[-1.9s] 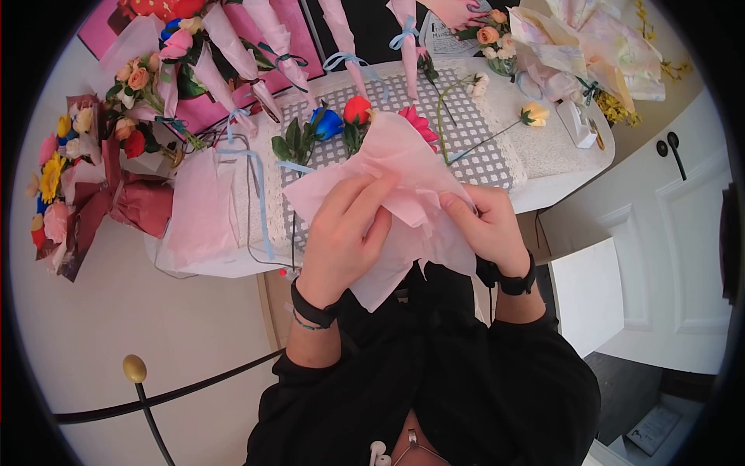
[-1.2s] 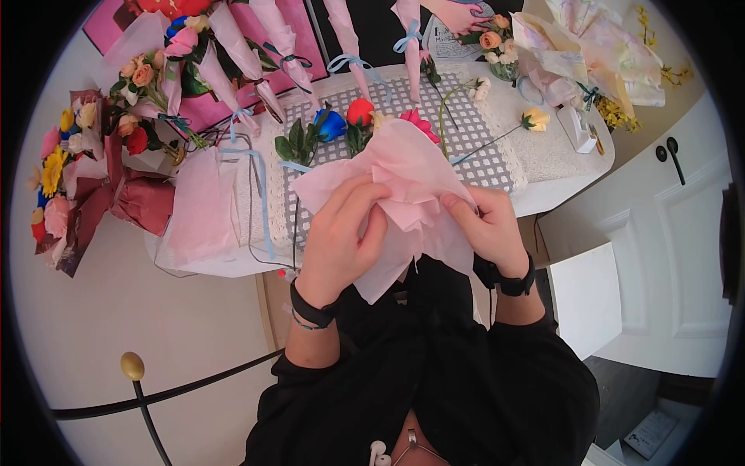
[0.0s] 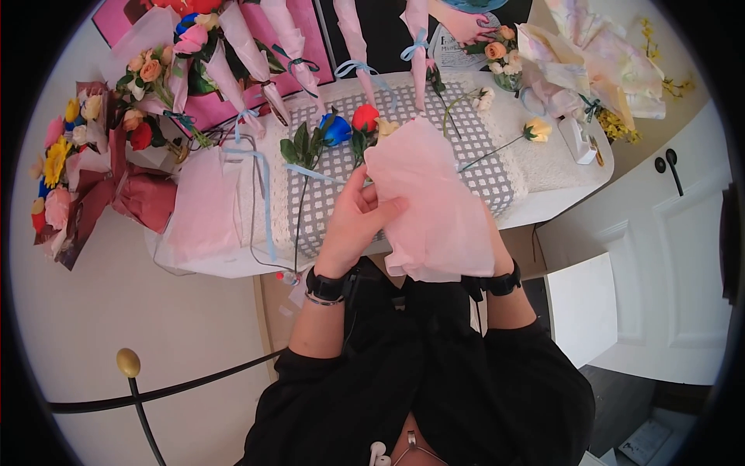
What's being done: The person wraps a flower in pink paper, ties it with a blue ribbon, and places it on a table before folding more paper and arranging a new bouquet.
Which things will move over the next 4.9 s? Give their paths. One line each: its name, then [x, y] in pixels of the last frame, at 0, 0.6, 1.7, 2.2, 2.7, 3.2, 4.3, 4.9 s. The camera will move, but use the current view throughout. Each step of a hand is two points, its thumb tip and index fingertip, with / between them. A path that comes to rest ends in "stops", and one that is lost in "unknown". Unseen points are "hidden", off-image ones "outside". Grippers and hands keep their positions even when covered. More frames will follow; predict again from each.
pink tissue paper sheet: [428, 200] [402, 182] [396, 184] [407, 175] [413, 183] [414, 192] [411, 181] [415, 195]
left hand: [401, 203]/[384, 160] [390, 187]/[377, 162] [346, 198]/[337, 189] [278, 185]/[283, 165] [395, 195]/[387, 157] [395, 176]/[391, 169] [356, 226]/[325, 155] [391, 206]/[369, 147]
right hand: [437, 216]/[426, 202] [492, 201]/[427, 197] [475, 187]/[455, 180] [487, 174]/[473, 169] [474, 186]/[466, 177] [468, 192]/[463, 181] [480, 179]/[479, 164] [446, 258]/[432, 204]

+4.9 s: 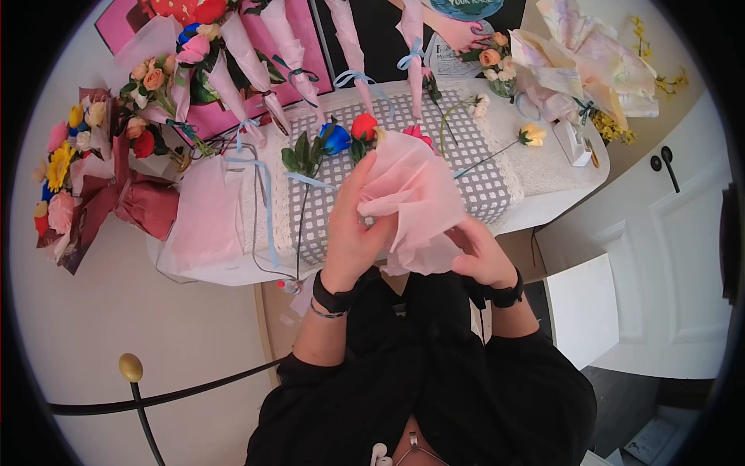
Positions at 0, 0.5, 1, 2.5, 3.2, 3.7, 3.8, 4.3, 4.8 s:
pink tissue paper sheet: [413, 200] [422, 209] [432, 209] [426, 210] [420, 226] [436, 232] [438, 232] [466, 241] [517, 222]
left hand: [390, 211]/[368, 155] [397, 215]/[374, 181] [396, 234]/[400, 227] [412, 230]/[416, 200] [393, 221]/[396, 176] [405, 222]/[426, 206] [411, 227]/[430, 210] [457, 237]/[453, 226] [501, 225]/[494, 221]
right hand: [444, 261]/[430, 209] [431, 222]/[428, 189] [444, 204]/[431, 181] [441, 226]/[435, 187] [455, 225]/[444, 185] [443, 234]/[437, 222] [439, 242]/[433, 227] [471, 244]/[464, 234] [518, 224]/[510, 210]

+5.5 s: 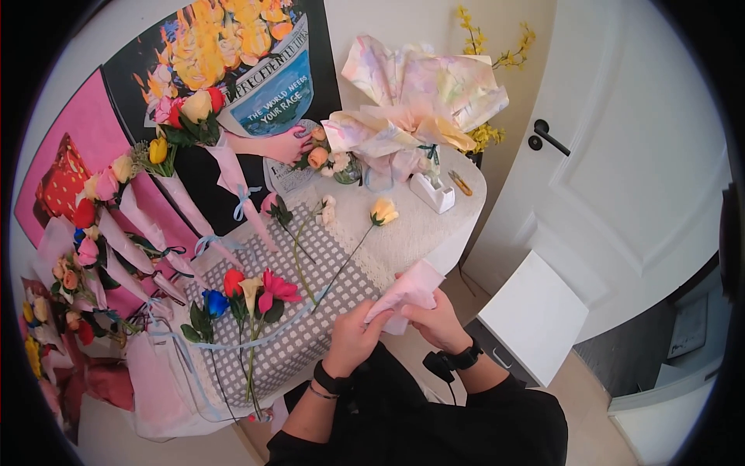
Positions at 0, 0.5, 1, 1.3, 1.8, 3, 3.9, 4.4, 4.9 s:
pink tissue paper sheet: [406, 292] [479, 79] [415, 105] [410, 113] [409, 104] [415, 90] [415, 86] [419, 89] [405, 85]
left hand: [391, 314]/[383, 316] [362, 300]/[356, 287] [356, 301]/[352, 290] [356, 301]/[353, 292] [356, 302]/[354, 294] stops
right hand: [402, 306]/[398, 282] [479, 94]/[484, 93] [424, 114]/[431, 107] [424, 124]/[424, 110] [419, 115]/[424, 102] [432, 103]/[433, 92] [438, 87]/[437, 82] [429, 64]/[433, 69] [391, 107]/[408, 105]

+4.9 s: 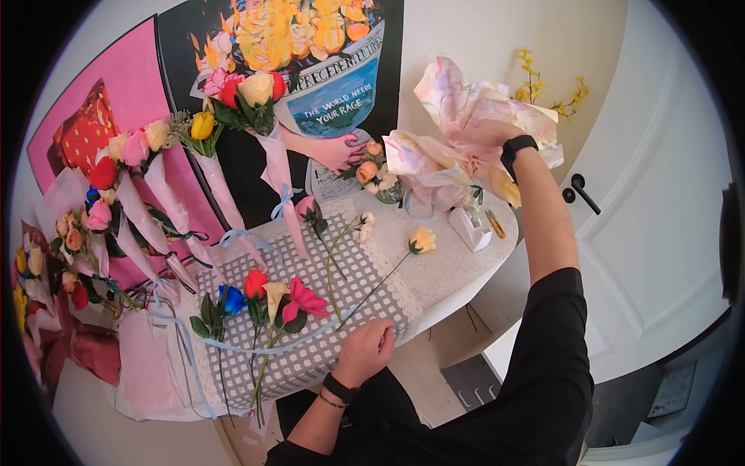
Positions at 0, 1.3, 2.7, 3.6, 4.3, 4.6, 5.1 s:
pink tissue paper sheet: [483, 126] [462, 149] hidden [469, 153] stops
pale yellow rose: [421, 241] [421, 241] [421, 241] [421, 241] [419, 240] [381, 232] [406, 248]
left hand: [390, 332]/[391, 326] [389, 332]/[390, 326] [386, 334]/[387, 329] [337, 367]/[337, 362] [257, 378]/[245, 371] [263, 386]/[249, 375] [262, 383]/[251, 374]
right hand: [455, 140]/[468, 140] [451, 149]/[459, 151] [398, 214]/[401, 213] outside [368, 297]/[375, 296] [393, 302]/[397, 288] [383, 313]/[373, 296]

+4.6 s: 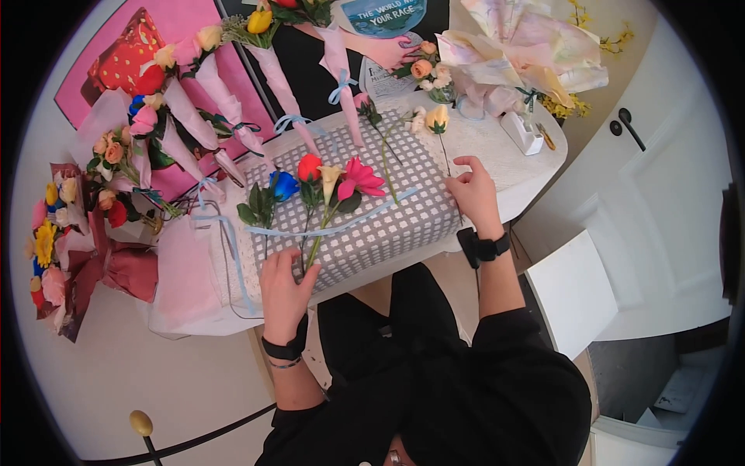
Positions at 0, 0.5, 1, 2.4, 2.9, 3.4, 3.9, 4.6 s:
pale yellow rose: [438, 120] [467, 125] [589, 110] [520, 4] outside stops
cream calla lily: [329, 179] [329, 179] [329, 179] [329, 179] [327, 177] [314, 154] [403, 146] [655, 91]
light blue ribbon: [331, 231] [331, 231] [331, 231] [331, 231] [331, 231] [316, 216] [373, 192] [404, 191]
left hand: [311, 266]/[296, 255] [309, 265]/[298, 255] [312, 266]/[300, 254] [355, 232]/[353, 230] [313, 243]/[306, 239] [310, 237]/[305, 235] [365, 220]/[356, 213] [386, 221]/[381, 224]
right hand: [450, 182]/[454, 170] [445, 179]/[434, 165] [565, 137]/[553, 131] [530, 32]/[531, 31] [462, 152]/[458, 158] [337, 218]/[333, 218] [376, 176]/[380, 180] [630, 55]/[616, 49]

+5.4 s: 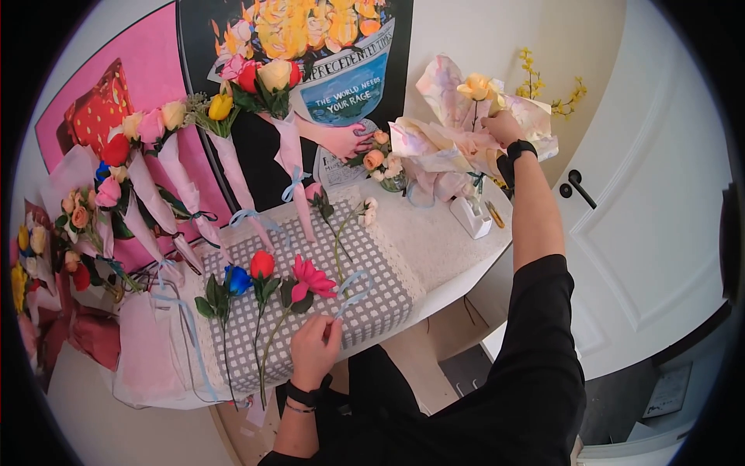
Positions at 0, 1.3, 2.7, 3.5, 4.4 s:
cream calla lily: [498, 101] [483, 105] [461, 108] stops
white flower sprig with green stem: [368, 211] [368, 211] [368, 211] [370, 208] [507, 134]
right hand: [482, 120]/[488, 130] [482, 125]/[483, 121] [400, 191]/[402, 191] [341, 238]/[348, 247] [481, 167]/[464, 172]

